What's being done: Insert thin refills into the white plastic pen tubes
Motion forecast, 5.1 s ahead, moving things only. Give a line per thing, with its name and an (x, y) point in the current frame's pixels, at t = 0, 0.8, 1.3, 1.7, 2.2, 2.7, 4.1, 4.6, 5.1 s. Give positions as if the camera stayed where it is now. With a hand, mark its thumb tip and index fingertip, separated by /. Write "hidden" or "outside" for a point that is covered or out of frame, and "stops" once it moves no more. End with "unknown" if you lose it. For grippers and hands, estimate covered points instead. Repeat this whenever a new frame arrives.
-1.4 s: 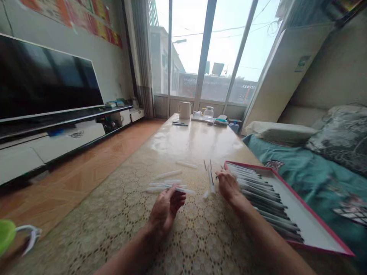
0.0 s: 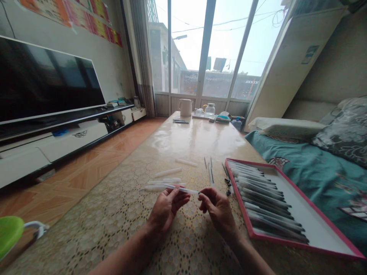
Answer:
white plastic pen tube: (183, 190) (185, 190) (185, 191) (185, 191) (185, 190) (185, 190) (195, 183) (190, 187) (192, 192)
left hand: (180, 188)/(182, 188) (182, 188)/(184, 188) (182, 187)/(184, 188) (183, 187)/(184, 188) (182, 187)/(184, 187) (182, 187)/(184, 187) (179, 181)/(179, 178) (175, 178)/(173, 179) (181, 184)/(182, 183)
right hand: (200, 194)/(200, 198) (201, 196)/(201, 207) (203, 194)/(201, 206) (202, 194)/(201, 205) (201, 196)/(199, 199) (201, 196)/(200, 201) (208, 193)/(204, 191) (209, 195)/(205, 197) (201, 200)/(199, 203)

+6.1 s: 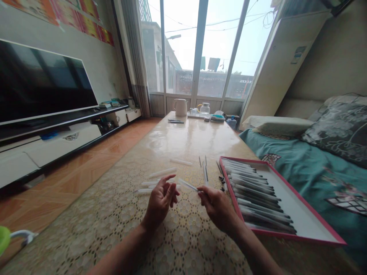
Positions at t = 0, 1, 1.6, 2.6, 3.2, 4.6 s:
white plastic pen tube: (191, 186) (259, 203) hidden hidden hidden hidden
white plastic pen tube: hidden hidden (165, 188) (178, 186) (172, 186) (166, 183)
thin pen refill: (206, 170) (206, 170) (206, 170) (206, 170) (206, 171) (189, 189)
left hand: (176, 185)/(176, 177) (167, 180)/(168, 177) (153, 175)/(154, 174) (178, 187)/(178, 184) (170, 183)/(171, 184) (166, 181)/(169, 182)
right hand: (201, 193)/(196, 195) (266, 203)/(261, 199) (195, 189)/(189, 188) (198, 192)/(194, 194) (210, 181)/(209, 181) (201, 194)/(201, 196)

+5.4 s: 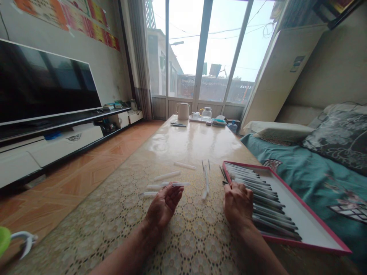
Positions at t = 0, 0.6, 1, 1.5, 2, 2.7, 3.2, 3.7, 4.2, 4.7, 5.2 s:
white plastic pen tube: (175, 184) (178, 187) (181, 190) (181, 190) stops
left hand: (173, 186)/(174, 183) (177, 187)/(177, 187) (180, 189)/(180, 189) (180, 189)/(179, 188) (181, 190)/(181, 188) (182, 190)/(181, 189) stops
right hand: (229, 193)/(226, 193) (228, 195)/(223, 195) (207, 194)/(206, 195) (204, 193)/(202, 194) (199, 197)/(200, 197) (202, 193)/(200, 201) (200, 196)/(199, 199) (201, 196)/(201, 205) (201, 196)/(201, 206) (201, 197)/(199, 202) (201, 197)/(201, 208)

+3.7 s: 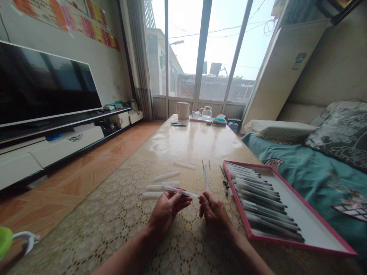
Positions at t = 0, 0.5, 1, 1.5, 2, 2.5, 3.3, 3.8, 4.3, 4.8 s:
white plastic pen tube: (183, 192) (183, 192) (182, 191) (183, 192) (184, 193) (199, 185) (194, 189) (192, 190) (193, 190) (198, 190)
left hand: (183, 191)/(182, 191) (182, 191)/(182, 191) (182, 191)/(182, 190) (183, 191)/(183, 191) (186, 192)/(186, 193) (174, 186)/(173, 185) (179, 191)/(178, 189) (177, 188)/(177, 187) (179, 189)/(178, 187) (177, 186)/(175, 180)
right hand: (201, 196)/(201, 206) (201, 196)/(200, 207) (201, 198)/(199, 203) (201, 198)/(200, 209) (203, 195)/(200, 206) (206, 194)/(203, 196) (209, 194)/(205, 194) (209, 196)/(206, 197) stops

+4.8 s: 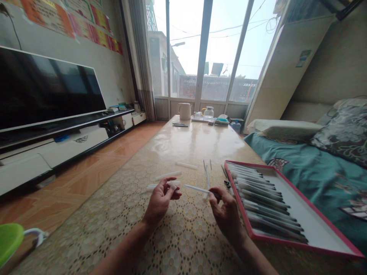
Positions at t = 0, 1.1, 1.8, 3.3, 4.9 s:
white plastic pen tube: (198, 189) (190, 193) (194, 198) (239, 162) hidden
left hand: (178, 185)/(176, 179) (179, 186)/(177, 189) (187, 191)/(186, 194) (165, 178)/(165, 178) (168, 194)/(172, 193)
right hand: (211, 195)/(208, 196) (204, 200)/(200, 201) (200, 202)/(201, 210) (239, 160)/(236, 160) (210, 170)/(214, 171)

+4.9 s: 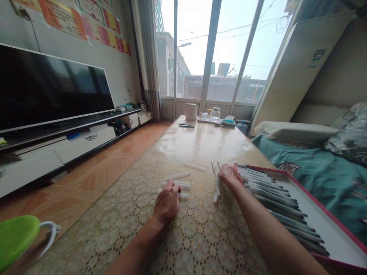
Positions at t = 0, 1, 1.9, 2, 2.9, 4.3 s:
white plastic pen tube: (174, 195) (176, 182) (174, 183) (176, 183) (178, 184) (190, 191)
thin pen refill: (219, 168) (208, 189) (205, 194) (204, 194) hidden hidden
left hand: (178, 195)/(182, 194) (183, 184)/(157, 168) (177, 180)/(158, 174) (180, 182)/(169, 174) (180, 185)/(180, 184) (195, 192)/(192, 191)
right hand: (219, 172)/(223, 174) (220, 196)/(215, 194) (218, 201)/(213, 200) (217, 201)/(212, 200) (244, 195)/(240, 194) (210, 198)/(208, 200)

